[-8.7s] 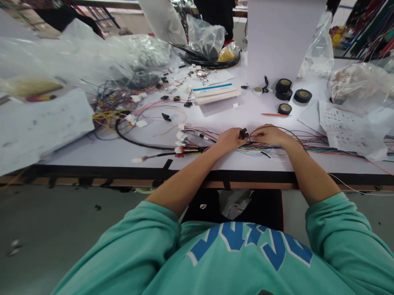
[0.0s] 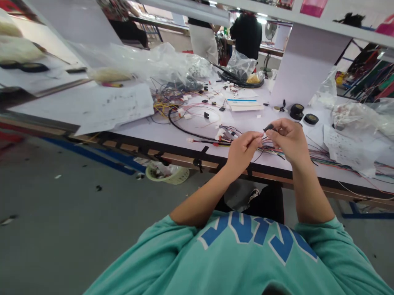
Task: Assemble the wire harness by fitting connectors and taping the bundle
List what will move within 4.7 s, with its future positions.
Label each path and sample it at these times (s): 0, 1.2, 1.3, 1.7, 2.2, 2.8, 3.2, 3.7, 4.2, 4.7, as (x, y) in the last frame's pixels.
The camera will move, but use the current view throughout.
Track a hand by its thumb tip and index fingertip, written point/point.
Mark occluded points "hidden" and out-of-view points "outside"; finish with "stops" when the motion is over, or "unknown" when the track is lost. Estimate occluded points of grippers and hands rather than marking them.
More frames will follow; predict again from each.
multicolored wire harness with connectors: (265, 146) (270, 142) (268, 143) (262, 146) (265, 146) (267, 146) (270, 149) (274, 149) (272, 148) (269, 147)
black tape roll: (297, 124) (295, 119) (281, 128) (268, 143) (268, 144) (269, 133) (260, 136) (274, 162) (276, 158) (267, 139)
right hand: (264, 131)/(266, 131) (294, 123)/(290, 124) (286, 126)/(280, 130) (272, 147)/(264, 145) (265, 146)/(265, 145) (269, 143)/(262, 142) (269, 146)/(265, 136) (281, 135)/(277, 142) (277, 137)/(274, 145) (268, 145)/(269, 146)

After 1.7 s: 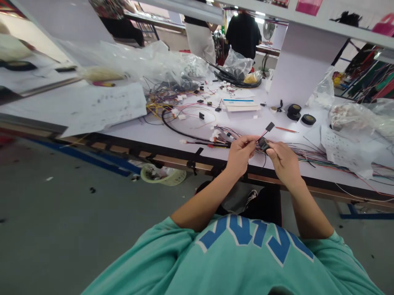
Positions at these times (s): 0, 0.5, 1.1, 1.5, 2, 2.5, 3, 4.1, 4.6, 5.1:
multicolored wire harness with connectors: (257, 147) (261, 148) (262, 148) (265, 151) (270, 151) (267, 150) stops
black tape roll: (263, 145) (263, 146) (265, 135) (256, 138) (270, 165) (272, 161) (262, 141) (260, 137) (258, 139) (264, 137)
right hand: (267, 149)/(260, 147) (260, 148)/(261, 146) (265, 145)/(257, 144) (264, 148)/(260, 137) (277, 137)/(272, 144) (272, 139)/(269, 147) (263, 147)/(265, 147) (265, 146)/(269, 148) (270, 145)/(271, 150) (267, 149)/(268, 152)

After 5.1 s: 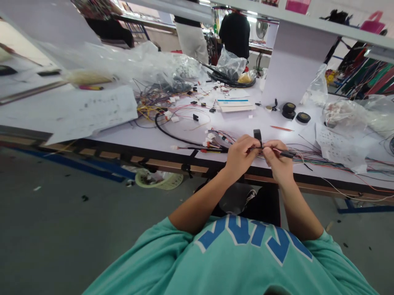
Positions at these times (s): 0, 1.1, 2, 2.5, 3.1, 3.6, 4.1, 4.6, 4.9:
black tape roll: (257, 137) (269, 158) (256, 129) (266, 141) (258, 130) (252, 135) (255, 125) (248, 127) (254, 132)
left hand: (259, 147)/(258, 152) (266, 149)/(262, 150) (259, 123)/(261, 128) (267, 148)/(262, 139) (264, 139)/(258, 139) (265, 148)/(257, 132) (260, 132)/(254, 138) (261, 132)/(254, 126) (258, 135)/(252, 131)
right hand: (262, 148)/(263, 151) (272, 141)/(274, 145) (266, 131)/(270, 134) (269, 134)/(273, 137) (264, 130)/(268, 134) (267, 129)/(271, 134) (256, 127)/(262, 130) (261, 122)/(267, 128) (254, 123)/(260, 127)

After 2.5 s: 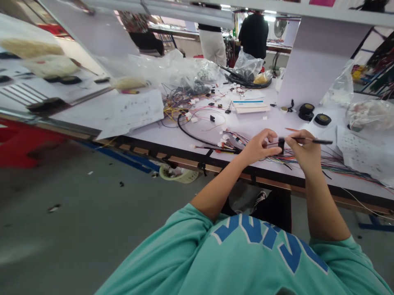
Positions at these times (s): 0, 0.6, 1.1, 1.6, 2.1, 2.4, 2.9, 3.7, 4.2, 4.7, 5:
multicolored wire harness with connectors: (283, 154) (279, 153) (281, 153) (276, 149) (275, 150) (273, 148) (253, 149) (247, 147) (241, 147) (253, 148) (243, 140)
black tape roll: (281, 145) (273, 133) (267, 138) (270, 128) (263, 130) (269, 135) (254, 132) (236, 140) (250, 142) (244, 152) (241, 151)
left hand: (282, 153)/(276, 143) (279, 142)/(272, 142) (280, 153)/(272, 135) (275, 135)/(269, 141) (277, 136)/(269, 129) (273, 139)/(266, 134) (249, 121)/(245, 132) (238, 125)/(238, 131) (235, 130)/(238, 134) (237, 128)/(238, 133) (240, 125)/(237, 130)
right hand: (285, 137)/(289, 141) (279, 134)/(283, 138) (282, 132)/(287, 138) (271, 130)/(277, 134) (276, 125)/(282, 131) (270, 126)/(275, 130) (250, 131)/(250, 128) (243, 136)/(237, 125) (245, 151)/(242, 140) (249, 143)/(240, 137) (242, 160)/(236, 166)

